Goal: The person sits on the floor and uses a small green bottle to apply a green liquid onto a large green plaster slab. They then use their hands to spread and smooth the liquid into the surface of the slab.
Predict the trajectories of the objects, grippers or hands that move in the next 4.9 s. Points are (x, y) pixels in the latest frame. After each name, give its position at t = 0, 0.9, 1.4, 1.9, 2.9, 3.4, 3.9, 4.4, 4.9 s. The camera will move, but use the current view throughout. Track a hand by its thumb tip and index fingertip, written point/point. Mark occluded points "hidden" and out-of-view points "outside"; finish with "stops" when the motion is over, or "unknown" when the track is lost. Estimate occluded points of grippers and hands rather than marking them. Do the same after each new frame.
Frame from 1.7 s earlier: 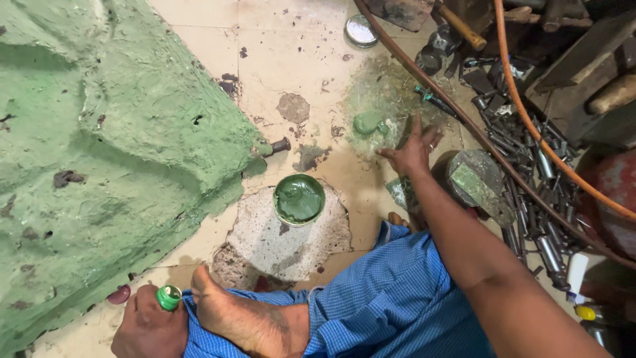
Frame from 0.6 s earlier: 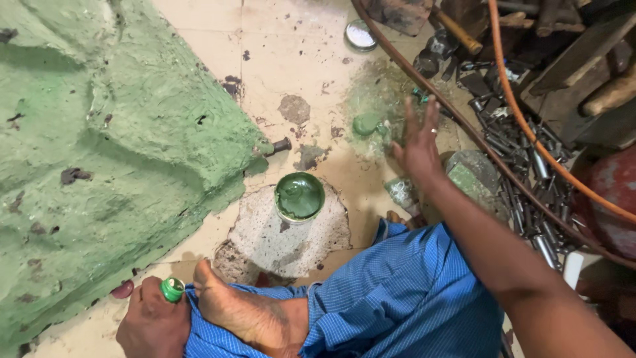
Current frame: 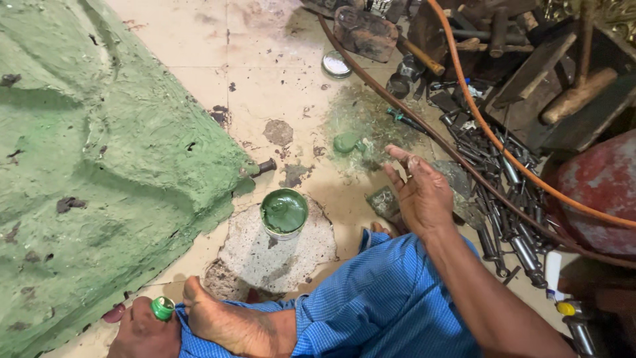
left hand: (173, 312)/(160, 313) (173, 313)/(164, 313) (175, 309)/(158, 311) (173, 310)/(156, 310) (168, 310)/(150, 315) (168, 311)/(151, 317) (167, 317)/(151, 312) (160, 315)/(141, 314) (166, 312)/(148, 315)
right hand: (413, 159)/(400, 156) (429, 151)/(414, 145) (440, 152)/(423, 147) (438, 150)/(428, 149) (434, 151)/(421, 139) (424, 154)/(424, 138) (418, 149)/(409, 133) (360, 163)/(395, 129) (386, 164)/(377, 124)

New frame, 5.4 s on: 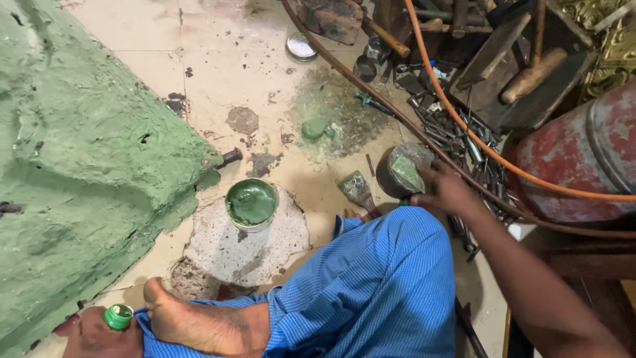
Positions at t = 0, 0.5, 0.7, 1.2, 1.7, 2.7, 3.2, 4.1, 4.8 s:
small green bottle: (118, 317) (116, 320) (108, 325) (114, 321) (112, 339) (124, 320) (115, 325) (124, 320) (125, 315)
putty scraper with green-coated blade: (408, 175) (345, 166) (328, 181) (323, 156) (339, 178) (333, 162) (326, 142) (332, 137) (326, 109)
left hand: (129, 319)/(108, 323) (127, 321)/(114, 327) (124, 322)/(103, 324) (125, 320)/(110, 322) (132, 315)/(115, 316) (136, 301)/(122, 315) (129, 315)/(110, 321) (135, 321)/(113, 320) (136, 326)/(118, 322)
right hand: (418, 195)/(418, 159) (358, 184)/(354, 172) (331, 186)/(326, 177) (333, 171)/(335, 166) (344, 167)/(351, 166) (331, 160)/(333, 156) (338, 153)/(338, 148) (332, 143)/(332, 138) (327, 132)/(326, 124)

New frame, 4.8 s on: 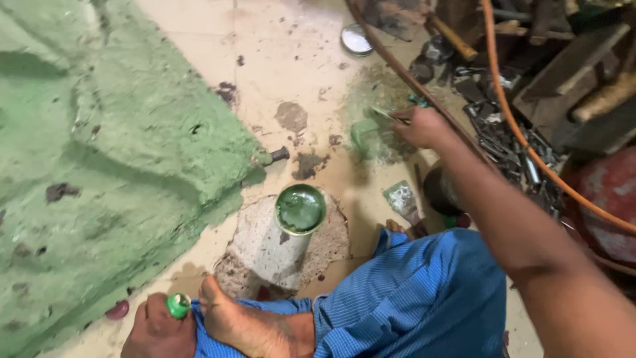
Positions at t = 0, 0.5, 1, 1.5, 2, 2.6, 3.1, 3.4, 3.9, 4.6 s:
putty scraper with green-coated blade: (388, 116) (382, 138) (365, 166) (364, 170) (384, 112) (368, 171) (370, 118) (365, 168) (385, 112) (370, 174)
right hand: (387, 142)/(385, 132) (390, 161)/(381, 140) (389, 158)/(374, 155) (374, 189)/(368, 166) (393, 137)/(378, 134) (375, 190)/(373, 155) (382, 124)/(369, 119) (390, 158)/(367, 157) (400, 132)/(380, 129) (378, 192)/(371, 165)

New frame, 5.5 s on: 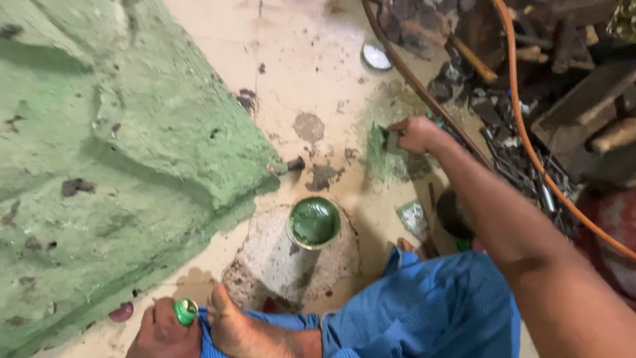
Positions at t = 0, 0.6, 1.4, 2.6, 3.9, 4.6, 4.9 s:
putty scraper with green-coated blade: (389, 137) (401, 132) (390, 133) (376, 140) (389, 187) (396, 126) (389, 143)
right hand: (406, 141)/(394, 124) (407, 159)/(393, 139) (406, 147)/(390, 141) (391, 152)/(371, 152) (417, 180)/(397, 177) (409, 147)/(399, 133) (392, 156)/(378, 154)

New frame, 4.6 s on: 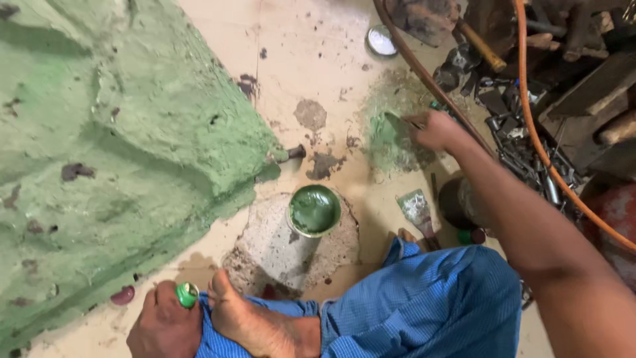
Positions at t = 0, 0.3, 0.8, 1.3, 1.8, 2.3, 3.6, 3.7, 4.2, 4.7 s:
small green bottle: (187, 295) (182, 297) (180, 314) (179, 314) (164, 344) outside outside outside outside outside
putty scraper with green-coated blade: (401, 120) (393, 137) (376, 160) (391, 170) (382, 189) (389, 198) stops
left hand: (196, 306)/(176, 297) (192, 308)/(173, 298) (193, 311)/(174, 305) (193, 319)/(167, 312) (195, 317)/(166, 324) outside outside outside outside outside
right hand: (413, 142)/(404, 128) (397, 150)/(382, 149) (386, 181)/(387, 149) (398, 193)/(405, 175) (392, 217)/(392, 206) (411, 297)/(403, 277) outside outside outside outside/(407, 356)

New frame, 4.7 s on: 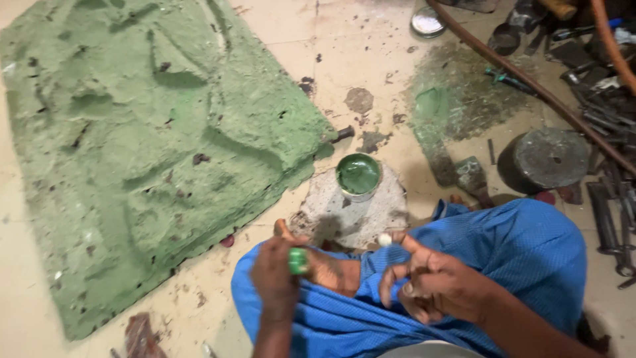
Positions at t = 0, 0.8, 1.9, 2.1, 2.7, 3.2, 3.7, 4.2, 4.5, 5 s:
small green bottle: (296, 262) (253, 238) (253, 230) (256, 228) (257, 235) (257, 229) (258, 233) (259, 237) (258, 231) (259, 232)
putty scraper with green-coated blade: (436, 156) (436, 156) (417, 145) (423, 117) (446, 117) (418, 117) (433, 100) (438, 86) (430, 138) (416, 117)
left hand: (297, 254)/(291, 244) (258, 237)/(250, 232) (259, 233)/(248, 223) (262, 233)/(251, 222) (262, 237)/(252, 229) (263, 239)/(252, 229) (264, 234)/(252, 226) (266, 242)/(253, 231) (265, 238)/(254, 225) (266, 238)/(254, 225)
right hand: (406, 287)/(380, 240) (461, 118)/(449, 96) (416, 156)/(425, 127) (430, 124)/(432, 111) (447, 108)/(444, 107) (424, 116)/(409, 124) (444, 91)/(439, 91) (433, 102)/(431, 85) (429, 148)/(432, 127) (424, 117)/(407, 123)

